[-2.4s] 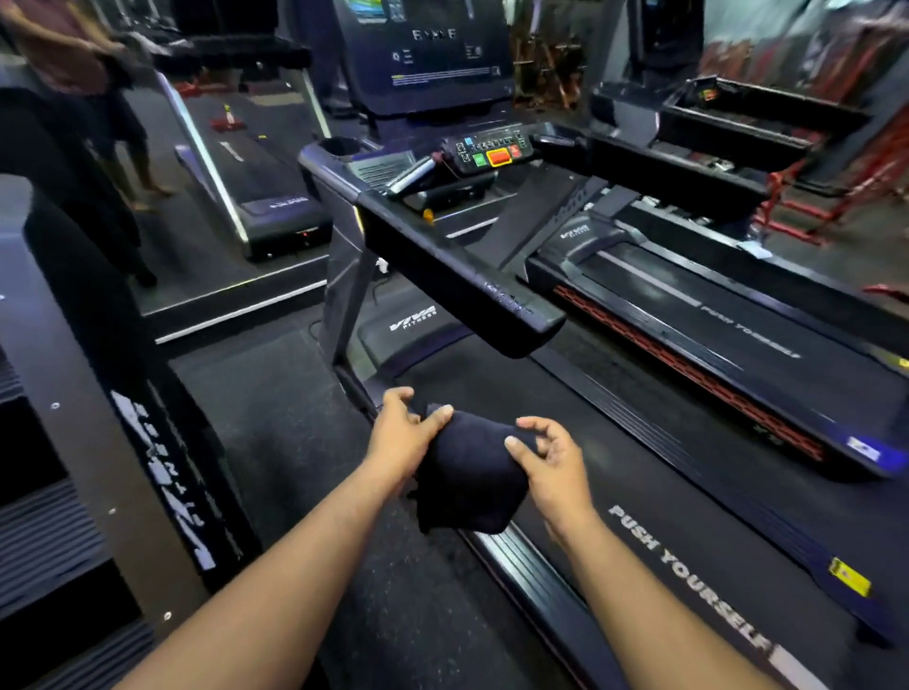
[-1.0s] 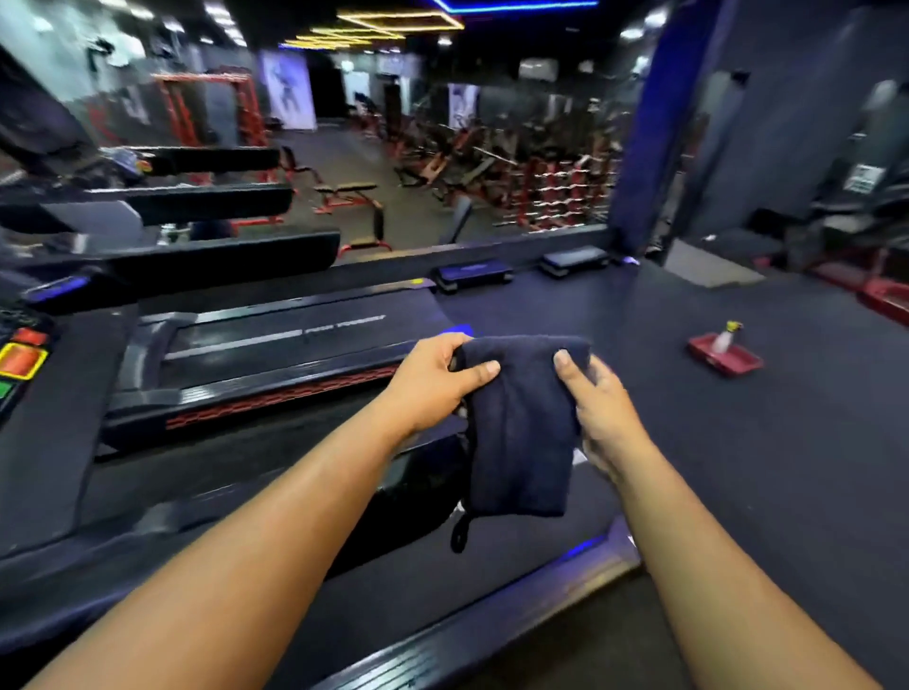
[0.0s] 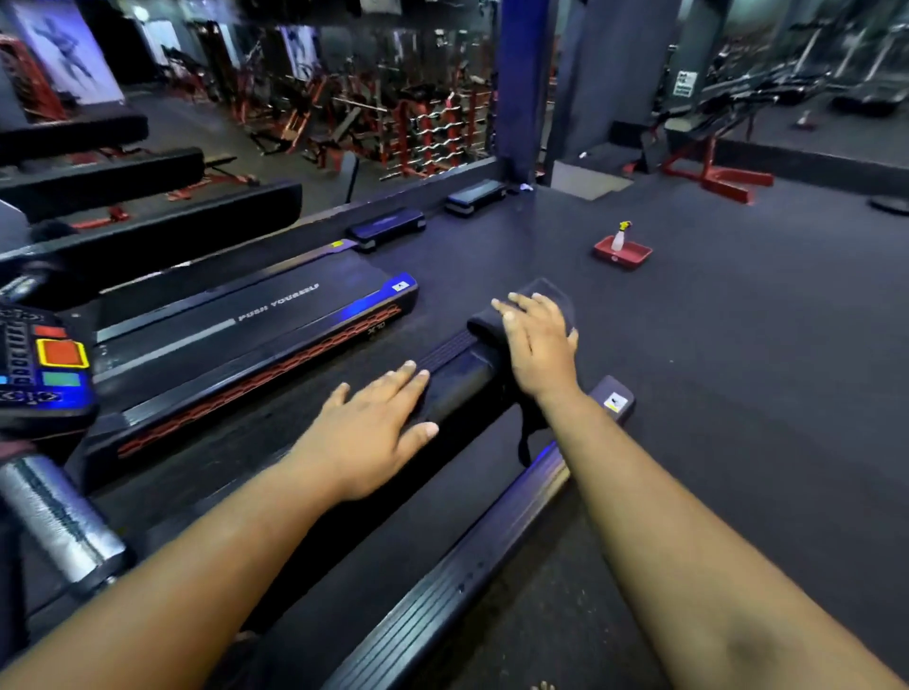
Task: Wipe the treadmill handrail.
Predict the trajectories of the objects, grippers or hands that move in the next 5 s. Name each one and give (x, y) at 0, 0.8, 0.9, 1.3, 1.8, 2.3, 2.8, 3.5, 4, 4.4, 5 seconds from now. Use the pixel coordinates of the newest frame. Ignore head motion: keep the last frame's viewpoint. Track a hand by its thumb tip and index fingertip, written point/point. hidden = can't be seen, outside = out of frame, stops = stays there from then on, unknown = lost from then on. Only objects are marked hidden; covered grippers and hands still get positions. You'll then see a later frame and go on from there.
dark navy and blue towel: (523, 322) (497, 384) (502, 370) (496, 374) (505, 379) (513, 351) (504, 364) (380, 486) (416, 456) (469, 431) (435, 428)
left hand: (434, 423)/(426, 366) (433, 417)/(431, 355) (434, 420)/(431, 358) (432, 419)/(432, 353) (431, 421)/(434, 358) (433, 424)/(434, 361) (391, 489)/(376, 392) (339, 464)/(342, 376) (379, 503)/(387, 406) (386, 505)/(391, 407) (389, 513)/(391, 405)
right hand: (505, 320)/(493, 304) (491, 322)/(492, 306) (489, 316)/(496, 306) (514, 326)/(520, 298) (521, 345)/(557, 332) (520, 306)/(536, 285) (491, 315)/(507, 298) (325, 491)/(370, 426) (399, 436)/(461, 409) (465, 407)/(512, 403) (423, 399)/(442, 355)

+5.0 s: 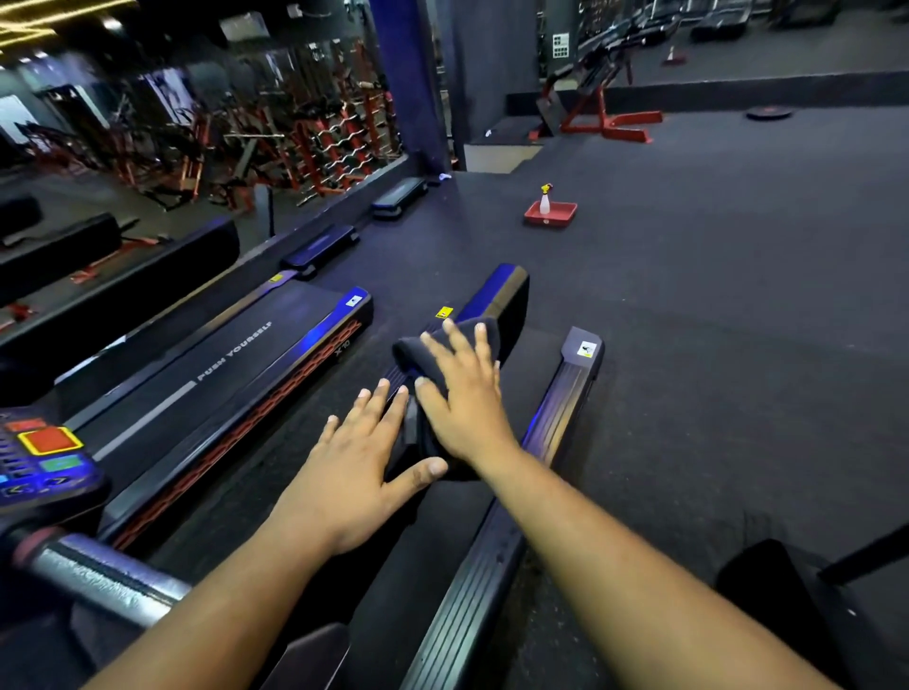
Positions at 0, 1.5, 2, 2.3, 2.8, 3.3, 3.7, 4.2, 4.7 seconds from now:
dark navy and blue towel: (446, 396) outside outside (327, 600) outside outside outside outside outside
left hand: (438, 465)/(403, 383) outside/(167, 571) outside/(204, 572) outside/(169, 571) outside outside outside outside outside
right hand: (428, 372)/(432, 329) outside/(195, 649) (257, 679)/(358, 585) (273, 561)/(315, 487) outside outside outside outside outside

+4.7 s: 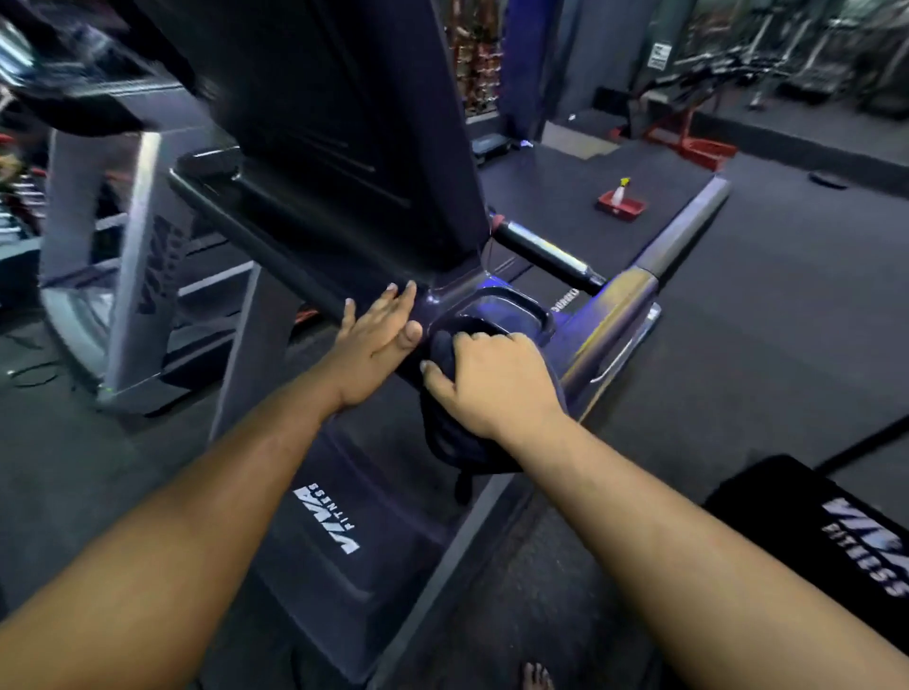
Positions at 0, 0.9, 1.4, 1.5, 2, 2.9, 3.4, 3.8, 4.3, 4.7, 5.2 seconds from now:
dark navy and blue towel: (476, 398) (555, 366) (556, 367) (547, 362) (474, 398) (482, 397) (496, 386) (491, 396) (453, 394) (519, 396) (542, 379)
right hand: (428, 360)/(466, 366) (498, 322)/(527, 279) (523, 352)/(516, 311) (510, 342)/(514, 311) (433, 368)/(460, 359) (437, 371)/(447, 316) (460, 366)/(492, 327) (432, 384)/(483, 374) (410, 396)/(453, 346) (477, 361)/(491, 315) (513, 360)/(535, 302)

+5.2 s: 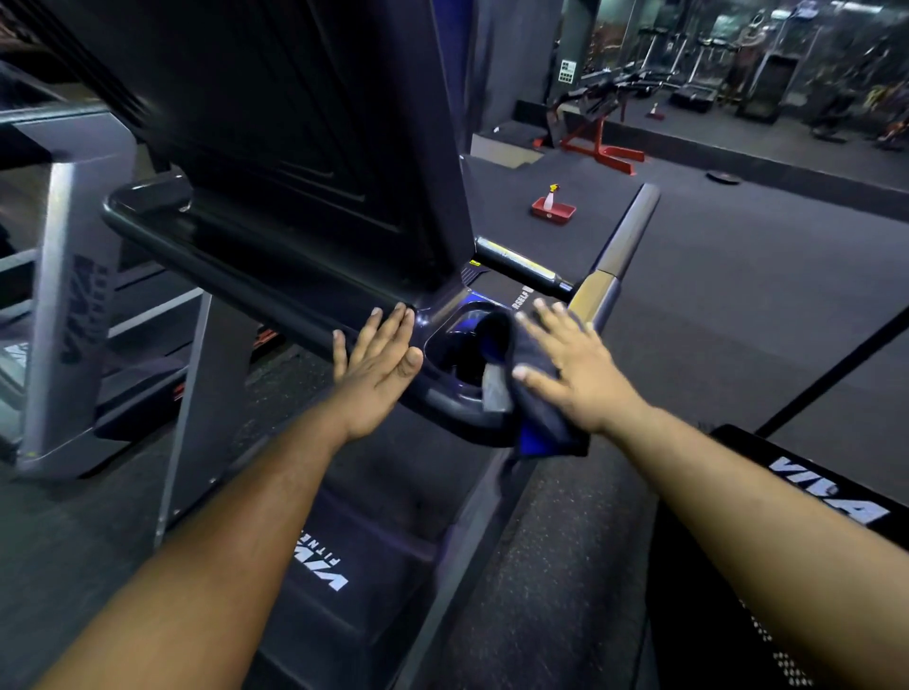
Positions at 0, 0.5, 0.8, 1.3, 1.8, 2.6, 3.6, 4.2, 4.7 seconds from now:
dark navy and blue towel: (540, 387) (494, 382) (472, 400) (531, 404) (573, 357) (569, 305) (502, 274) (489, 263) (494, 267)
left hand: (417, 352)/(412, 308) (422, 354)/(412, 307) (420, 354)/(411, 308) (496, 375)/(457, 301) (615, 356)/(548, 290) (619, 332)/(538, 284) (601, 304)/(516, 275) (593, 308)/(514, 277) (592, 308)/(514, 278)
right hand: (513, 372)/(521, 314) (437, 356)/(474, 313) (425, 391)/(447, 331) (505, 404)/(515, 345) (550, 343)/(549, 303) (535, 297)/(541, 253) (499, 283)/(493, 230) (487, 285)/(457, 234) (502, 285)/(464, 243)

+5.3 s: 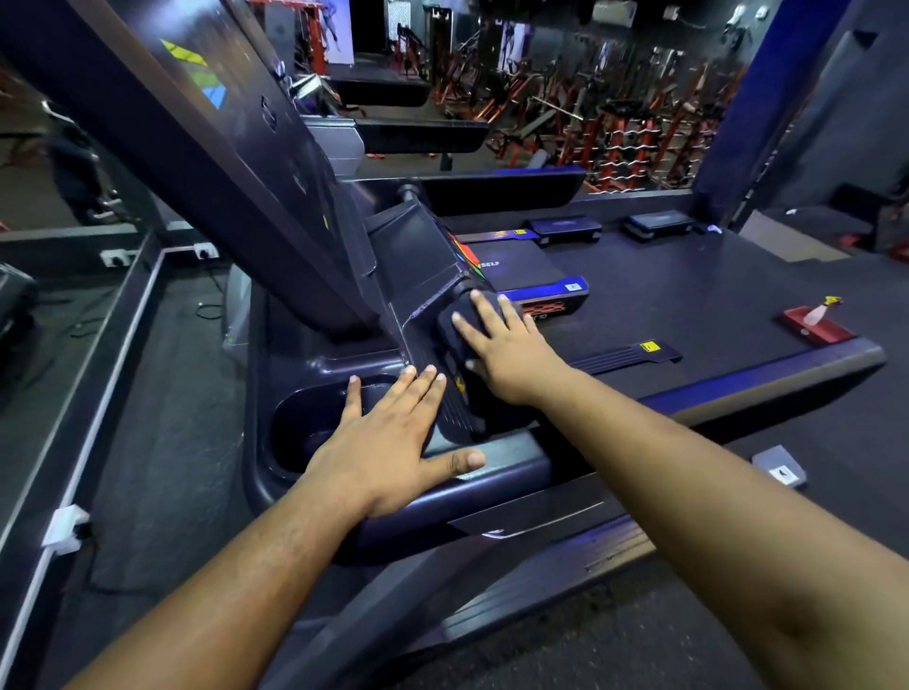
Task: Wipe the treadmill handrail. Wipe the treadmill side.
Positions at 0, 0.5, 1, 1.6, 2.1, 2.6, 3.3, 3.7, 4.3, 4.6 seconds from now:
dark navy and blue towel: (486, 361) (492, 354) (538, 385) (525, 476) (708, 421) (817, 382) outside outside outside (852, 234)
left hand: (479, 455)/(442, 371) (482, 454)/(446, 371) (473, 449)/(436, 351) (486, 488)/(472, 377) (675, 491)/(641, 386) (866, 401)/(795, 340) outside outside outside/(905, 241) (839, 218)/(830, 216)
right hand: (472, 362)/(464, 315) (484, 377)/(463, 315) (497, 373)/(487, 345) (500, 470)/(521, 425) (702, 398)/(716, 376) (812, 368)/(816, 347) outside outside outside (869, 210)/(868, 202)

